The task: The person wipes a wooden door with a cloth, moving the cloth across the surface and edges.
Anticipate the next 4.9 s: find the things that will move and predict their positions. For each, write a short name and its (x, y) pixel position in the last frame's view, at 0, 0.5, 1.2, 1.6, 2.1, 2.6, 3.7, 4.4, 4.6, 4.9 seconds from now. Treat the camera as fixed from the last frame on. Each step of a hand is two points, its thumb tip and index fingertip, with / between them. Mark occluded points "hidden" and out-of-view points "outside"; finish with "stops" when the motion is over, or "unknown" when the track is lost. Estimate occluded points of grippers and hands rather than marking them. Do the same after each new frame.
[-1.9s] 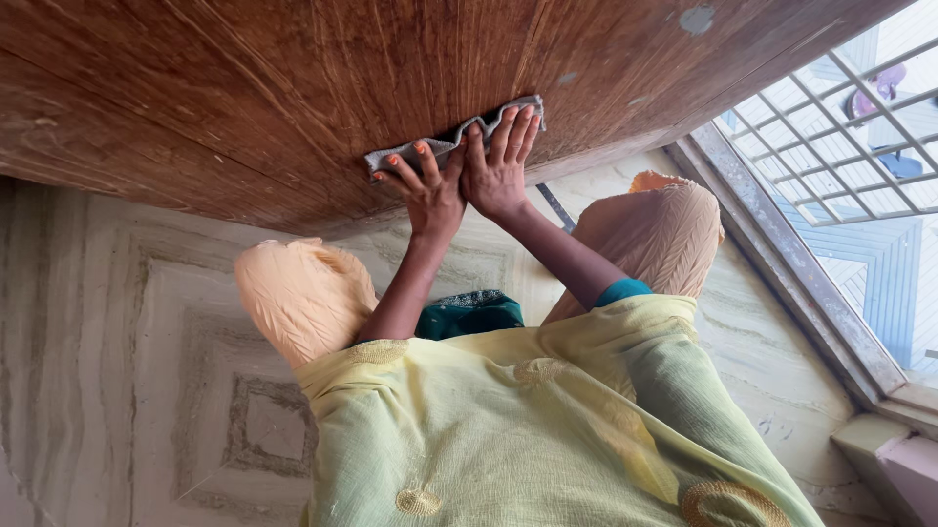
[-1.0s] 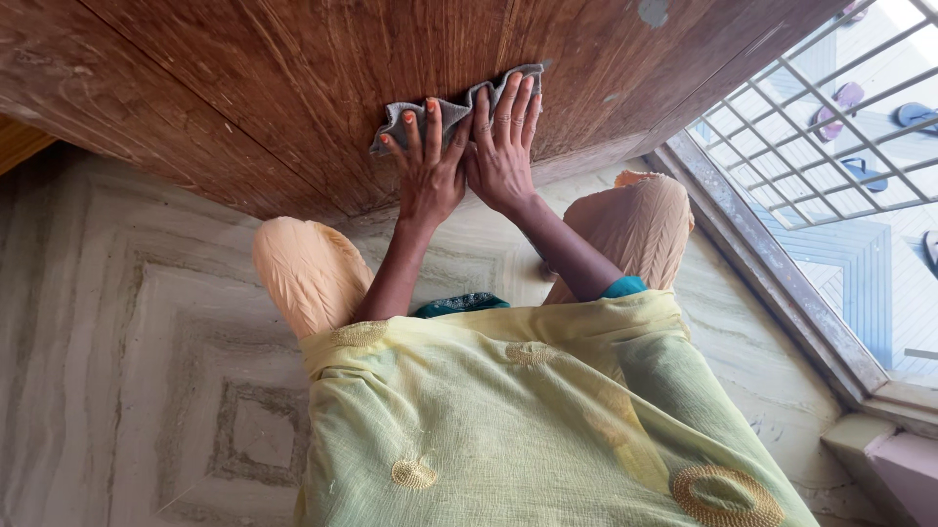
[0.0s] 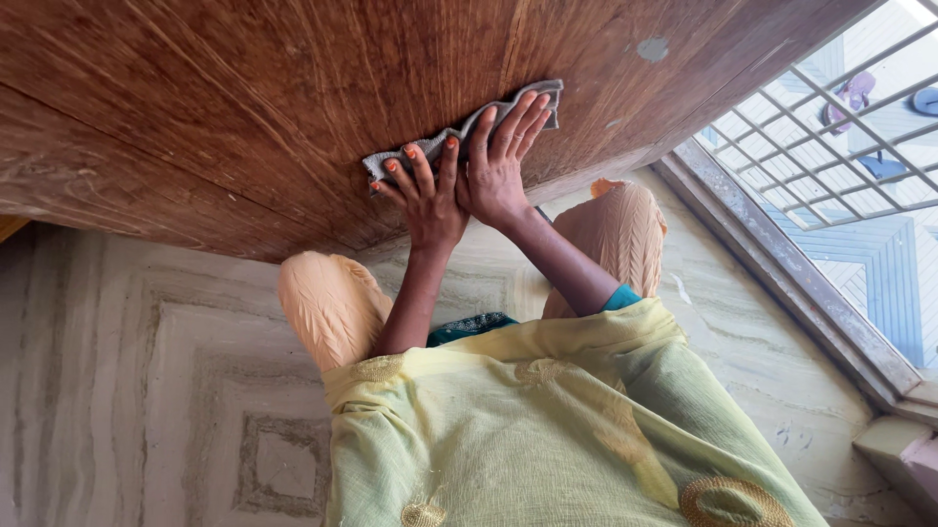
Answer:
grey cloth: (463, 135) (483, 119) (801, 31) (730, 15) (312, 25) outside (504, 11) outside outside outside
left hand: (460, 171)/(452, 142) (466, 198)/(463, 172) (408, 189)/(392, 167) (418, 183)/(398, 159) (436, 163)/(406, 148) (379, 160)/(269, 160) (417, 164)/(321, 132) (408, 156)/(317, 115) (404, 164)/(313, 126) (398, 164)/(309, 126)
right hand: (451, 149)/(494, 107) (463, 164)/(456, 125) (824, 25)/(867, 12) (688, 36)/(729, 3) (282, 129)/(211, 39) outside (428, 52)/outside (233, 38)/outside outside outside

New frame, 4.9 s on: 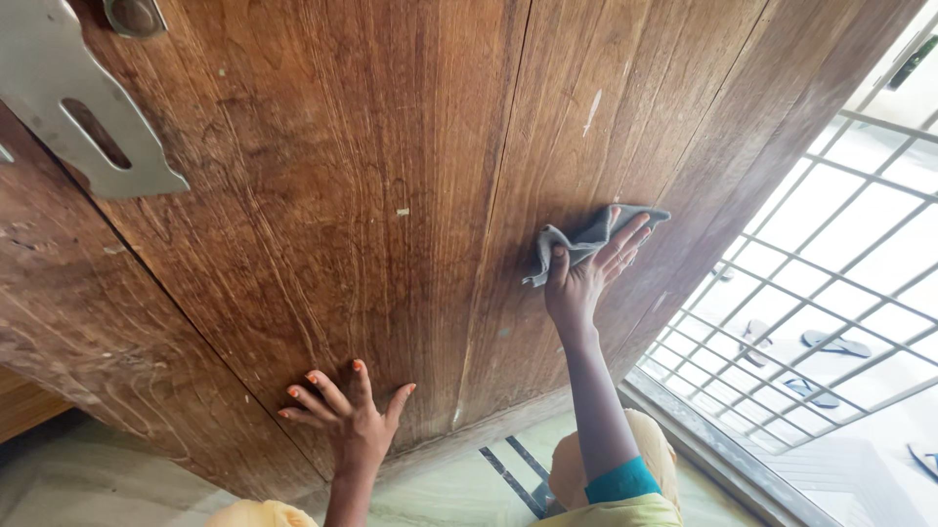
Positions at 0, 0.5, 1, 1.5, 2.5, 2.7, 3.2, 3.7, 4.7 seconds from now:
grey cloth: (591, 239) (510, 296) (379, 305) (636, 261) (422, 375) (431, 367) (591, 315) (551, 358) (487, 437)
left hand: (411, 390)/(357, 366) (417, 388)/(364, 363) (405, 395)/(362, 367) (397, 411)/(367, 383) (368, 412)/(363, 380) (372, 415)/(363, 385) (394, 415)/(339, 398) (410, 417)/(347, 408) (473, 441)/(470, 431)
right hand: (559, 250)/(617, 208) (479, 305)/(535, 274) (363, 354)/(341, 316) (615, 271)/(632, 244) (404, 418)/(399, 375) (429, 389)/(402, 373) (570, 323)/(606, 294) (546, 357)/(547, 352) (507, 413)/(491, 417)

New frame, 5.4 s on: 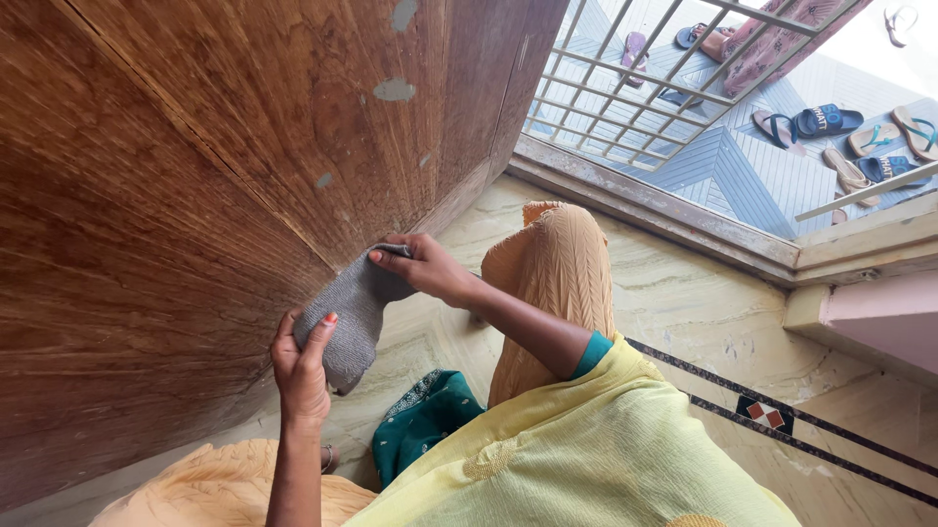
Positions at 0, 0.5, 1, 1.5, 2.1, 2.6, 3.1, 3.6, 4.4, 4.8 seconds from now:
grey cloth: (353, 310) (326, 304) (311, 301) (284, 295) (213, 283) (237, 295) (283, 293) (253, 290) (252, 273) (269, 274)
left hand: (329, 318)/(323, 312) (294, 329)/(261, 323) (278, 331)/(258, 340) (235, 346)/(210, 349) (266, 315)/(231, 305) (302, 315)/(263, 289) (322, 318)/(289, 295) (313, 314)/(270, 288) (315, 305)/(264, 288) (324, 309)/(284, 282)
right hand: (373, 257)/(373, 267) (379, 240)/(376, 229) (379, 232)/(382, 220) (363, 230)/(358, 218) (279, 267)/(304, 209) (278, 299)/(261, 266) (315, 305)/(289, 280) (307, 304)/(287, 260) (275, 280)/(274, 236) (285, 293)/(275, 256)

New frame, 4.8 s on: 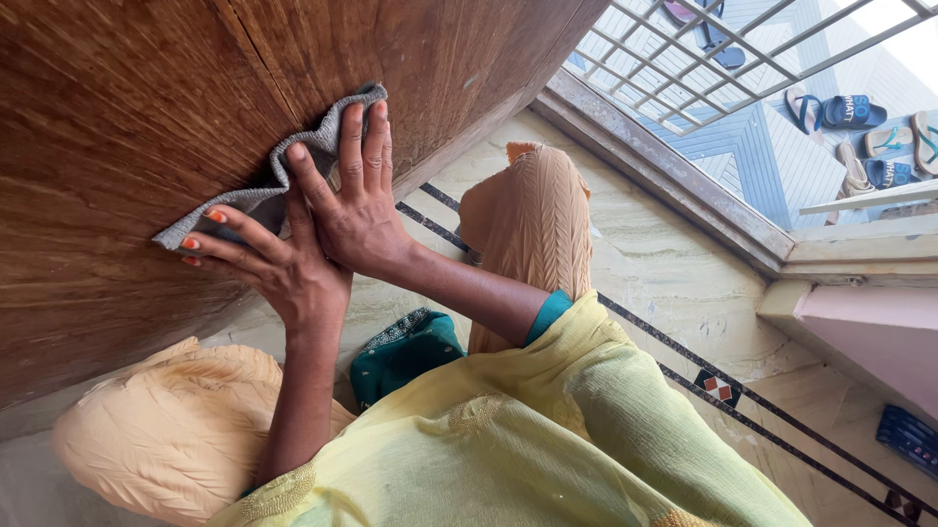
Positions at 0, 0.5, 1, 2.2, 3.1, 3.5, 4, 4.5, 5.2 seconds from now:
grey cloth: (276, 173) (284, 182) (261, 164) (273, 174) (290, 194) (270, 174) (273, 145) (298, 161) (240, 123)
left hand: (328, 224)/(290, 185) (340, 236)/(305, 202) (325, 219)/(259, 189) (327, 228)/(285, 188) (345, 262)/(309, 209) (323, 231)/(281, 193) (314, 202)/(274, 169) (320, 223)/(301, 179) (263, 180)/(215, 130)
right hand: (291, 198)/(291, 152) (310, 212)/(292, 167) (300, 189)/(300, 132) (295, 205)/(283, 160) (309, 229)/(294, 181) (287, 208)/(278, 155) (267, 184)/(290, 113) (287, 193)/(300, 135) (261, 166)/(263, 83)

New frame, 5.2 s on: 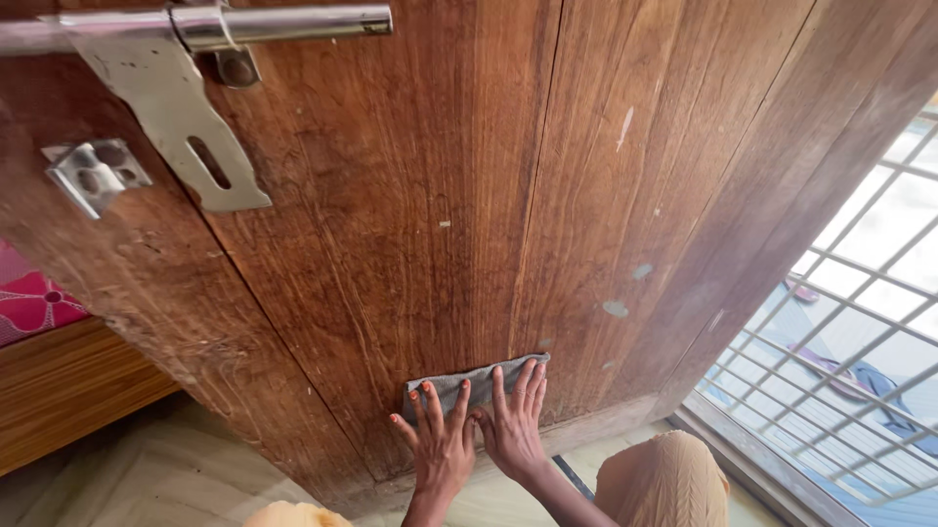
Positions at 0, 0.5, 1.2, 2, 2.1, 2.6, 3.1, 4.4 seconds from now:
grey cloth: (476, 385) (503, 131) (596, 70) (420, 228) (421, 224) (429, 231) (472, 74) (447, 373)
left hand: (470, 421)/(463, 386) (485, 168)/(466, 112) (615, 94)/(635, 16) (437, 252)/(457, 205) (436, 249)/(458, 203) (457, 269)/(469, 206) (455, 86)/(500, 37) (426, 408)/(439, 373)
right hand: (478, 411)/(500, 368) (501, 160)/(550, 90) (611, 115)/(673, 46) outside outside (485, 346)/(474, 304) (504, 110)/(545, 37) (441, 420)/(451, 370)

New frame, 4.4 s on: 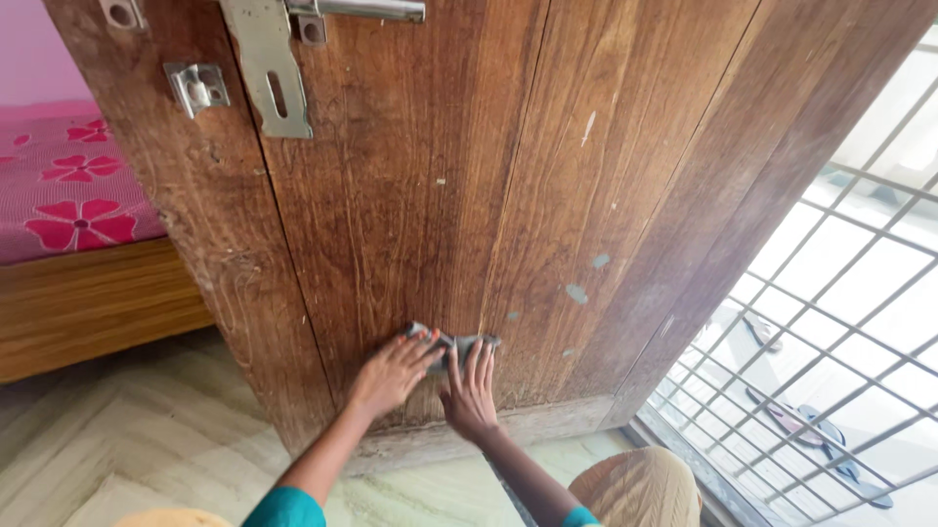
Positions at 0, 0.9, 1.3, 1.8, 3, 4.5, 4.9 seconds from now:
grey cloth: (451, 348) (426, 352) (444, 401) (463, 406) (443, 367) (629, 312) (600, 368)
left hand: (428, 376)/(444, 346) (426, 376)/(420, 353) (439, 439)/(441, 408) (450, 435)/(456, 407) (440, 397)/(441, 369) (408, 396)/(404, 365) (415, 395)/(416, 364)
right hand: (439, 391)/(455, 347) (459, 370)/(441, 345) (463, 428)/(454, 401) (478, 430)/(480, 408) (461, 390)/(458, 362) (619, 317)/(642, 298) (592, 366)/(604, 367)

